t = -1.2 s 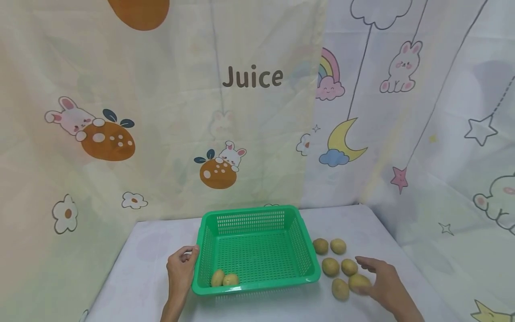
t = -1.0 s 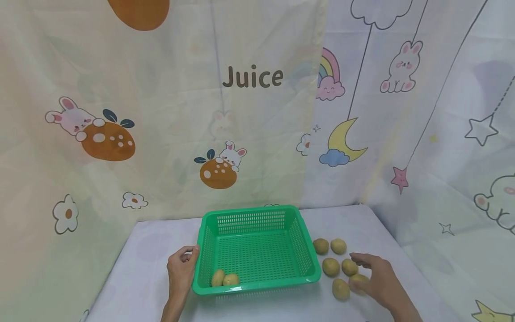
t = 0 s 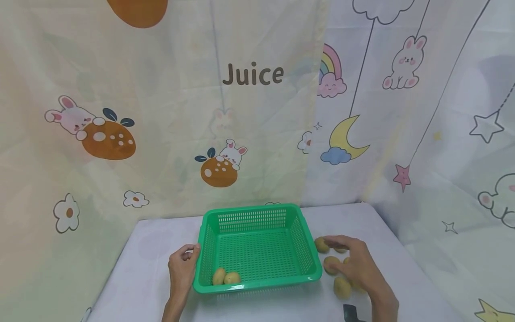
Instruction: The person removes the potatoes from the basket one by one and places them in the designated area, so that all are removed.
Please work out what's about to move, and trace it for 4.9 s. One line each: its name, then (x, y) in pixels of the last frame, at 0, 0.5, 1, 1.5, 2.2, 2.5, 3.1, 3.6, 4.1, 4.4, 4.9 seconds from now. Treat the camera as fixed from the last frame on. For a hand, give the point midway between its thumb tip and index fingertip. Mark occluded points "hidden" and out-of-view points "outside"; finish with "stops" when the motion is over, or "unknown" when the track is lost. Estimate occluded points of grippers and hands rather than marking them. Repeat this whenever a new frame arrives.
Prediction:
right hand: (326, 252) (312, 248) (296, 251) (284, 255) (270, 260) (262, 265) (252, 271) (246, 274) (239, 275) (238, 277) (234, 280)

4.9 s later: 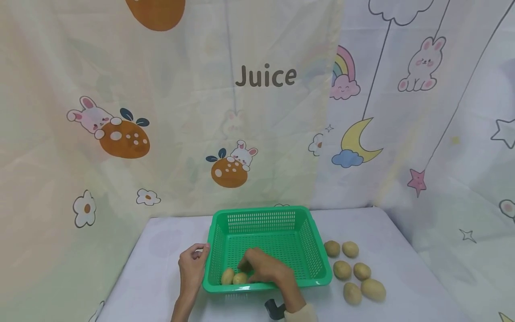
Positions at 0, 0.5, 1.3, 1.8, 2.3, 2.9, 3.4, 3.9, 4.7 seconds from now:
yellow potato: (240, 279) (240, 279) (240, 279) (242, 279) (245, 276) (254, 271) (259, 271) (268, 267) (285, 265)
right hand: (242, 281) (240, 283) (242, 285) (244, 284) (246, 279) (255, 276) (260, 276) (271, 273) (287, 269)

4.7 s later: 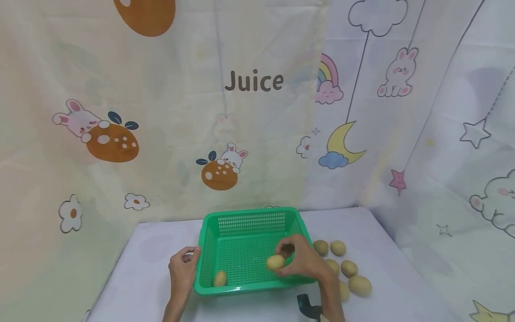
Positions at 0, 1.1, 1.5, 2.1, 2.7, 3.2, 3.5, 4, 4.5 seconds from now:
yellow potato: (275, 263) (303, 267) (314, 267) (331, 276) (346, 296) (351, 309) (352, 313) stops
right hand: (278, 267) (306, 271) (317, 272) (335, 278) (354, 302) (357, 310) (359, 316) (356, 316) (354, 315)

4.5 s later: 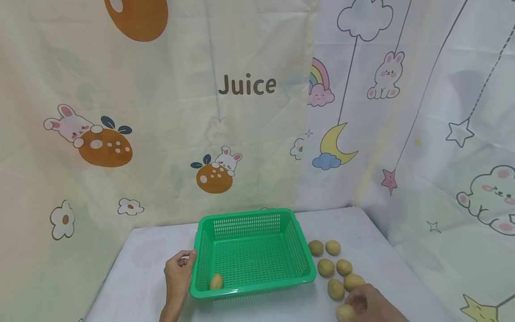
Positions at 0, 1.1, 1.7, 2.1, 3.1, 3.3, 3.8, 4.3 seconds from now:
right hand: (350, 313) (352, 314) (355, 308) (353, 301) (329, 275) (323, 272) (308, 266) (290, 259)

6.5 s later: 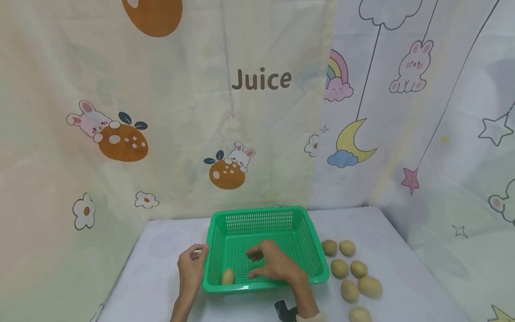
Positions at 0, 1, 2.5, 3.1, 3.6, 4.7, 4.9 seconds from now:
yellow potato: (228, 277) (228, 277) (228, 277) (228, 276) (228, 277) (246, 263) (251, 261)
right hand: (246, 269) (237, 272) (227, 279) (227, 283) (229, 282) (244, 266) (249, 265)

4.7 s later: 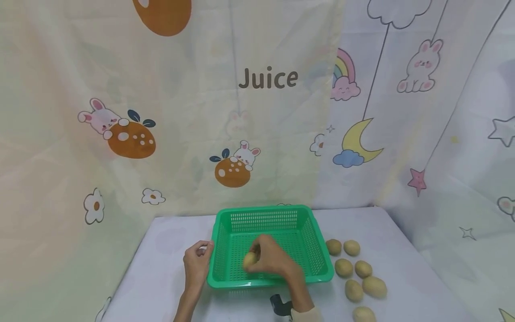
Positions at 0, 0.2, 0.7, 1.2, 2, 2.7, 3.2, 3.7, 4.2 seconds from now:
yellow potato: (250, 260) (255, 259) (269, 256) (282, 253) (306, 254) (328, 262) (347, 272) (362, 283) (376, 288)
right hand: (249, 264) (254, 262) (268, 258) (280, 256) (304, 255) (327, 263) (347, 273) (364, 283) (379, 294)

